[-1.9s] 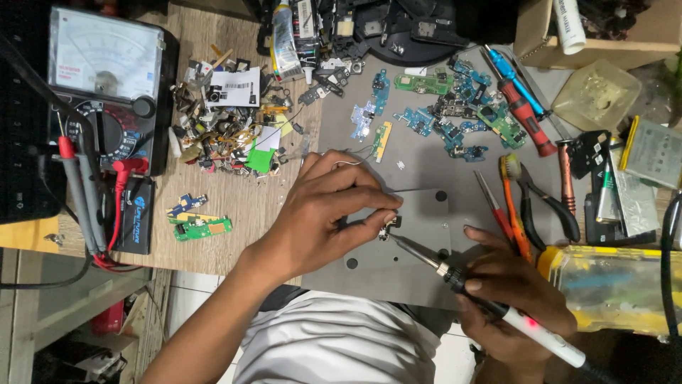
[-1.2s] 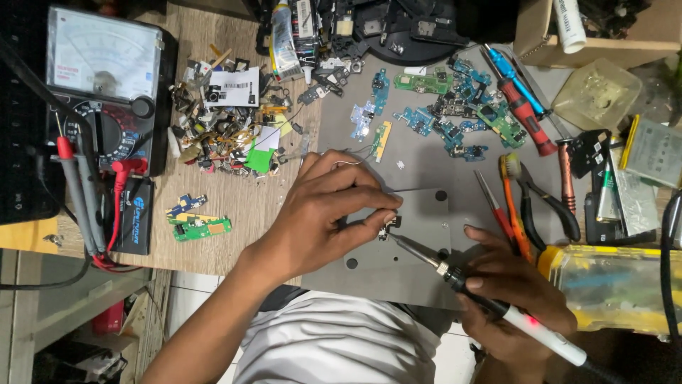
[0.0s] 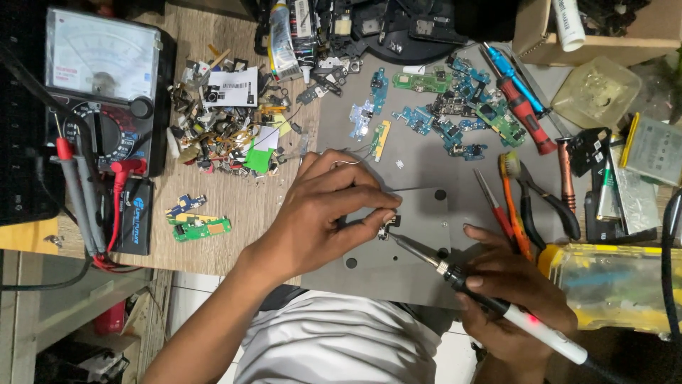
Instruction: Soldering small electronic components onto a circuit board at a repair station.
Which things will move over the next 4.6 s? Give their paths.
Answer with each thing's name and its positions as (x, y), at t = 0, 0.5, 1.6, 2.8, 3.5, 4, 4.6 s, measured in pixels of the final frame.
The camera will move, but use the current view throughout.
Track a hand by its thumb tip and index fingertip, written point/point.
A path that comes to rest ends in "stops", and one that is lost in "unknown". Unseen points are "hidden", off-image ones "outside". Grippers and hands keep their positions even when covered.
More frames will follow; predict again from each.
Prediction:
black and white soldering iron: (491, 303) (491, 303) (498, 303) (514, 305) (512, 299) (511, 302) (501, 300)
thin solder wire: (347, 163) (347, 163) (348, 164) (340, 242) (376, 267) (383, 254) (382, 250)
left hand: (392, 215)/(399, 203) (391, 216)/(399, 205) (390, 214)/(400, 206) (332, 271)/(329, 255) (376, 274)/(371, 272) (382, 264)/(378, 264) (381, 257)/(380, 261)
right hand: (457, 291)/(470, 281) (458, 291)/(467, 279) (462, 293)/(476, 282) (484, 298)/(490, 288) (482, 296)/(492, 281) (479, 294)/(486, 281) (474, 291)/(478, 280)

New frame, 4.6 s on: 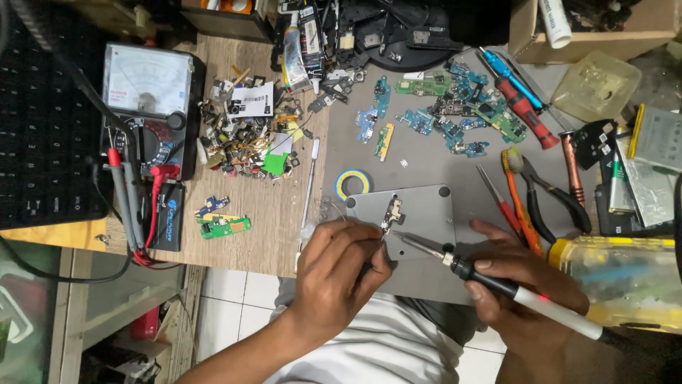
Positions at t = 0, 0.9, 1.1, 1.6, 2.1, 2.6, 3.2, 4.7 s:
black and white soldering iron: (502, 286) (513, 279) (508, 277) (502, 270) (499, 270) (501, 270) (500, 270) (500, 290)
left hand: (382, 243)/(381, 247) (380, 246)/(375, 248) (382, 242)/(379, 245) (376, 235)/(376, 245) (375, 234)/(378, 242) (380, 236)/(375, 248) (381, 235)/(372, 252) (376, 235)/(367, 254)
right hand: (475, 278)/(479, 267) (486, 276)/(497, 256) (483, 275)/(491, 257) (477, 266)/(487, 253) (472, 266)/(484, 253) (473, 267)/(484, 253) (473, 266)/(482, 253) (469, 277)/(479, 269)

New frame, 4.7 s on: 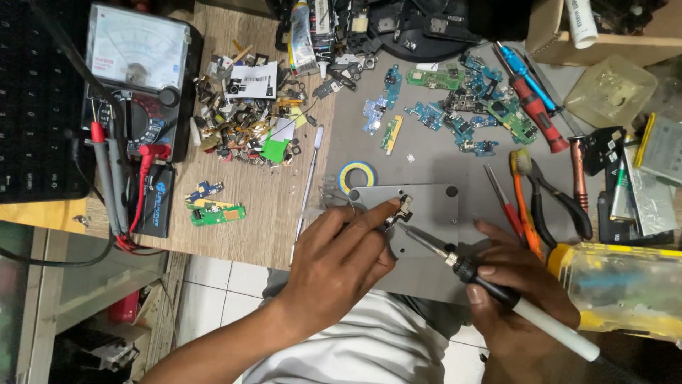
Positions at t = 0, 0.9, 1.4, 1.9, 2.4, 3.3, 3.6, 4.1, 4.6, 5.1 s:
black and white soldering iron: (503, 294) (520, 291) (516, 291) (506, 294) (501, 293) (498, 294) stops
left hand: (380, 232)/(370, 251) (382, 231)/(380, 233) (389, 248)/(379, 245) (391, 239)/(386, 241) (390, 235)/(384, 241) (390, 234)/(387, 243) (391, 235)/(388, 243) (390, 235)/(387, 243) (390, 234)/(387, 242) (381, 233)/(378, 236)
right hand: (471, 279)/(483, 272) (492, 280)/(505, 267) (485, 280)/(493, 267) (475, 282)/(485, 271) (470, 281)/(481, 269) stops

